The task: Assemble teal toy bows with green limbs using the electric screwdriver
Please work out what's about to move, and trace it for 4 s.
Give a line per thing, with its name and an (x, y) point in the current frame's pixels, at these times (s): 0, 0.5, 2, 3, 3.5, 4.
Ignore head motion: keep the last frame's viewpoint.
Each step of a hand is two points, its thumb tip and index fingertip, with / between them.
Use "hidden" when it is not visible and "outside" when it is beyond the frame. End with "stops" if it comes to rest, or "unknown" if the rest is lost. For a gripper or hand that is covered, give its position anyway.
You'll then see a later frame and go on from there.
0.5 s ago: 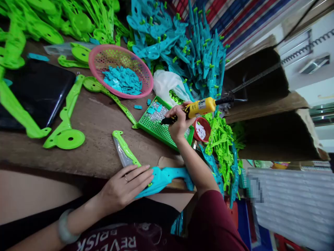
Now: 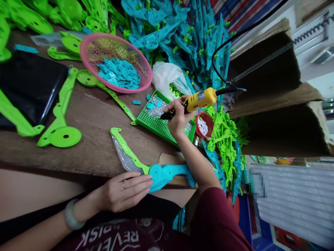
yellow electric screwdriver: (193, 102) (193, 102) (220, 149) (220, 181) (201, 224) hidden
teal toy bow with green limbs: (180, 172) (180, 172) (181, 173) (159, 175) (182, 174) (148, 178)
left hand: (138, 195)/(148, 192) (138, 193)/(148, 191) (141, 188)/(153, 182) (134, 183)/(145, 180) (139, 188)/(145, 180) (136, 187)/(143, 179)
right hand: (177, 99)/(182, 99) (174, 97)/(179, 98) (190, 137)/(194, 124) (190, 168)/(197, 152) unknown

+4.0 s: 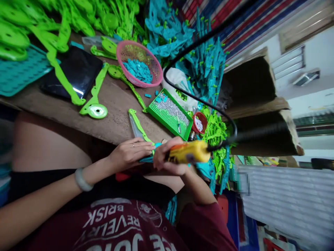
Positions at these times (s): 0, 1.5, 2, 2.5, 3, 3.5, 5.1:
yellow electric screwdriver: (185, 153) (325, 171) stops
teal toy bow with green limbs: (156, 151) (201, 235) hidden hidden hidden hidden hidden
left hand: (146, 157)/(151, 152) (159, 241)/outside unknown
right hand: (171, 156)/(172, 140) (225, 223)/(201, 196) unknown

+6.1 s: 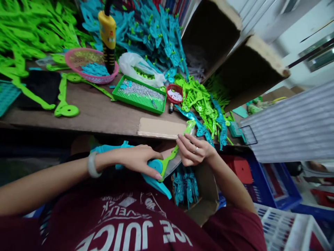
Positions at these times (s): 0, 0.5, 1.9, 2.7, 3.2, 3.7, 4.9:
yellow electric screwdriver: (108, 38) (108, 38) (165, 98) hidden hidden (193, 64) (178, 54)
teal toy bow with green limbs: (123, 150) (104, 175) (95, 183) (93, 189) (96, 186) hidden (130, 118)
left hand: (159, 178)/(162, 162) (141, 161)/(149, 153) (146, 149)/(151, 147) (148, 154)/(153, 150) (149, 151)/(153, 145) unknown
right hand: (180, 157)/(180, 154) (158, 83)/(160, 83) (196, 107)/(165, 103) unknown

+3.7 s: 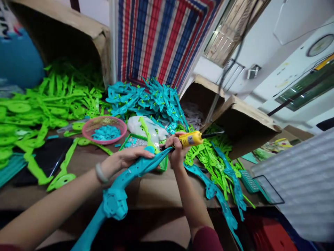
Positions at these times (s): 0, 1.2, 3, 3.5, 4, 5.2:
yellow electric screwdriver: (187, 141) (173, 127) hidden (193, 121) (218, 139) (196, 157)
teal toy bow with green limbs: hidden (121, 191) (126, 151) (128, 176) (132, 214) (125, 212)
right hand: (177, 136)/(180, 134) (166, 129)/(166, 127) unknown

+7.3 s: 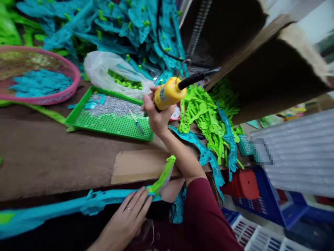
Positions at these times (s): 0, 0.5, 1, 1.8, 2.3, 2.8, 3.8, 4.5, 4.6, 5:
yellow electric screwdriver: (167, 95) (221, 128) (277, 162) (191, 122) (198, 126) (208, 133) hidden hidden hidden hidden
teal toy bow with green limbs: (94, 203) (89, 193) (84, 181) (81, 186) (114, 169) (102, 186) (99, 186) (97, 192) (88, 190) (96, 190)

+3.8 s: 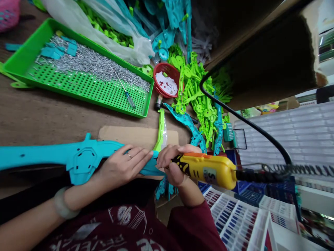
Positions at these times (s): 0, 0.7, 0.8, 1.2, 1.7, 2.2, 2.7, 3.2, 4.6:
teal toy bow with green limbs: (83, 160) (82, 167) (70, 163) (81, 164) hidden hidden outside (21, 172) (32, 169)
small manual screwdriver: (128, 96) (128, 96) (128, 96) (132, 91) (137, 85) (144, 78) (150, 186) (141, 161) (143, 163)
left hand: (147, 165)/(152, 153) (123, 104)/(111, 102) (145, 145)/(138, 130) (146, 164)/(157, 154) (139, 207)/(147, 181) (118, 250)/(117, 243) (107, 238)/(117, 216) (121, 179)/(132, 166) (126, 173)/(139, 160)

